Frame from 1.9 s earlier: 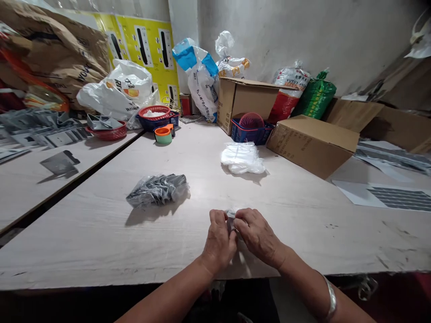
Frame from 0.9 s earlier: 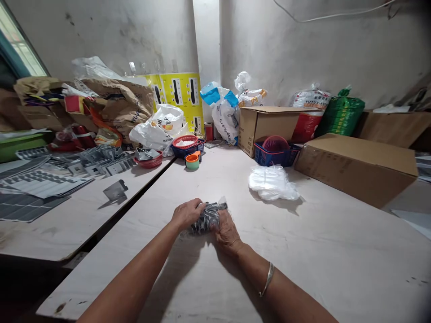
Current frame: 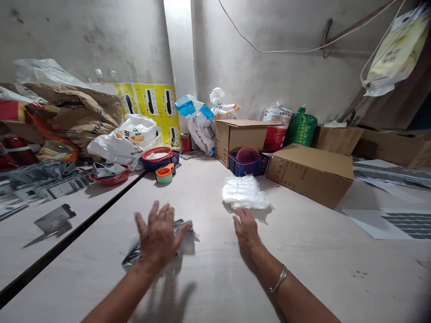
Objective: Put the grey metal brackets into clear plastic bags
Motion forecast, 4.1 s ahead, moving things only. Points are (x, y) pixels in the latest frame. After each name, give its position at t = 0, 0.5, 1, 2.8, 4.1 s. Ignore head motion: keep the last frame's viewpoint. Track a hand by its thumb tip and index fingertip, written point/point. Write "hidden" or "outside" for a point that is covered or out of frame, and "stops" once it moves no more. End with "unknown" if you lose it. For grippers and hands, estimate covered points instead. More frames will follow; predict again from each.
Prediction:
clear plastic bag: hidden hidden (244, 229) (241, 257) (243, 249)
left hand: (189, 226)/(180, 213) (238, 256)/(238, 257) (227, 245)/(225, 240) (211, 221)/(226, 236) (230, 245)/(220, 246)
right hand: (236, 217)/(233, 210) (245, 197)/(242, 199) (243, 233)/(239, 232) (248, 235)/(247, 239) (247, 241)/(252, 224)

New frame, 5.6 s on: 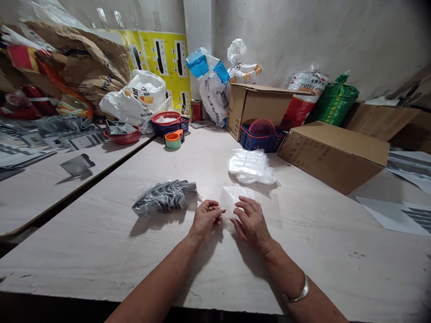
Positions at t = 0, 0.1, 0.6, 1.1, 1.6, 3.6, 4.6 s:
grey metal bracket: (78, 165) (78, 165) (78, 165) (78, 165) (78, 165) (85, 154) (232, 251)
clear plastic bag: (234, 206) (235, 206) (234, 206) (237, 211) (238, 214) (221, 206) (244, 228)
left hand: (225, 208)/(218, 205) (225, 208)/(218, 205) (226, 204)/(222, 209) (230, 213)/(223, 211) (227, 223)/(227, 205) (80, 156)/(80, 152) (231, 243)/(222, 230)
right hand: (235, 218)/(233, 214) (239, 215)/(234, 214) (237, 215)/(236, 218) (229, 221)/(237, 223) (240, 213)/(245, 216) (230, 218)/(229, 214) (249, 239)/(249, 237)

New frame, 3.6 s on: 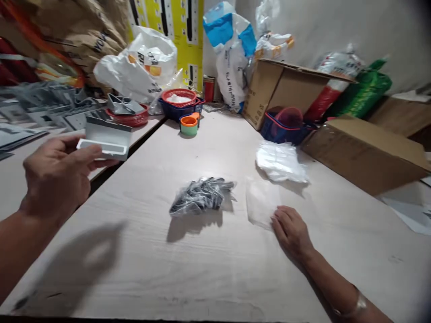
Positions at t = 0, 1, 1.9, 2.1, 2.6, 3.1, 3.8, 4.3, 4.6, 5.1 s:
grey metal bracket: (106, 141) (377, 321) (356, 303) (348, 295) (344, 296) (337, 281) (327, 293) (328, 298) (345, 309) outside
clear plastic bag: (261, 205) (310, 238) (316, 250) (313, 256) (306, 271) (300, 269) (297, 265) (293, 259) (296, 265) (314, 278)
left hand: (104, 144)/(98, 137) (308, 260)/(280, 239) (294, 247)/(286, 247) (302, 256)/(285, 251) (302, 288)/(292, 266) (278, 269)/(283, 272) (290, 267)/(292, 264) (287, 257)/(286, 259) (294, 260)/(290, 264) (293, 267)/(296, 272)
right hand: (275, 220)/(273, 215) (317, 252)/(313, 248) (317, 284)/(318, 288) (306, 277)/(302, 255) (324, 268)/(318, 269) (327, 269)/(317, 262) (312, 266)/(301, 262) (310, 269)/(319, 283) (319, 265)/(320, 266) (342, 263)/(341, 271)

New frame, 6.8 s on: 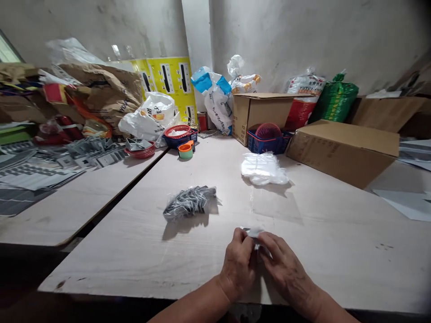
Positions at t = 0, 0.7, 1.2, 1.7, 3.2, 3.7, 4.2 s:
row of bagged grey brackets: (189, 203) (189, 203) (194, 204) (200, 203) (192, 205) stops
grey metal bracket: (253, 236) (257, 249) (224, 201) (215, 195) (215, 191) stops
clear plastic bag: (253, 235) (257, 249) (223, 201) (215, 195) (215, 191) stops
left hand: (253, 251)/(259, 251) (254, 250)/(258, 249) (204, 189)/(202, 185) (200, 192)/(201, 190) unknown
right hand: (264, 254)/(253, 248) (262, 240)/(251, 242) (232, 205)/(228, 200) (208, 211)/(209, 198) (226, 213)/(227, 206) (224, 215)/(226, 209) (260, 209)/(258, 200)

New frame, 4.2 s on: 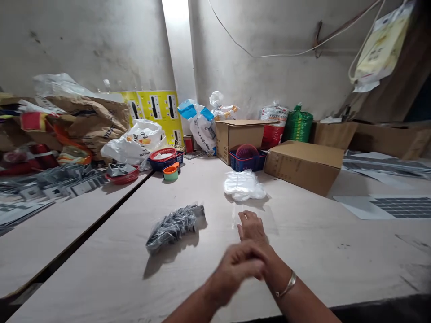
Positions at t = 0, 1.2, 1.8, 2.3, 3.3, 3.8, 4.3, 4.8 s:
clear plastic bag: (253, 217) (233, 226) (222, 230) (228, 223) (228, 231) (227, 226) (226, 229) (231, 231)
left hand: (256, 256)/(259, 258) (220, 229)/(219, 229) (224, 228)/(221, 228) (227, 233)/(223, 233) (222, 223)/(218, 228) (219, 232)/(220, 232) (217, 237)/(219, 240) (218, 244)/(221, 245)
right hand: (240, 225)/(238, 216) (232, 224)/(232, 226) (226, 225)/(226, 222) (232, 224)/(229, 221) (235, 222)/(233, 224) (232, 227)/(231, 227) (241, 229)/(238, 226) (246, 230)/(243, 227)

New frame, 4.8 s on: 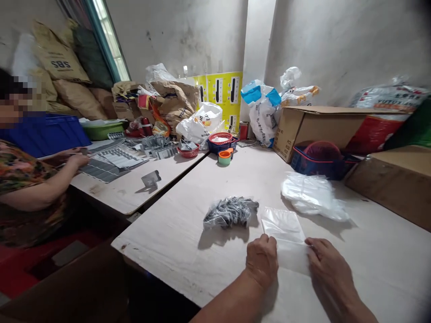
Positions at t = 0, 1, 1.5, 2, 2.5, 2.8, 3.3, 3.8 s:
clear plastic bag: (286, 238) (284, 233) (286, 231) (285, 230) (285, 232) (285, 233) (284, 234) (283, 228)
clear plastic bag: hidden (314, 193) (338, 221) (361, 256) (374, 264) (352, 239) (349, 230) (356, 239)
left hand: (272, 249)/(275, 251) (272, 240)/(274, 246) (276, 237)/(273, 244) stops
right hand: (311, 248)/(305, 242) (311, 195)/(311, 199) (355, 249)/(349, 245) (386, 287)/(378, 273) (374, 295)/(372, 290) (343, 253)/(346, 252) (329, 234)/(334, 231) (301, 247)/(297, 234)

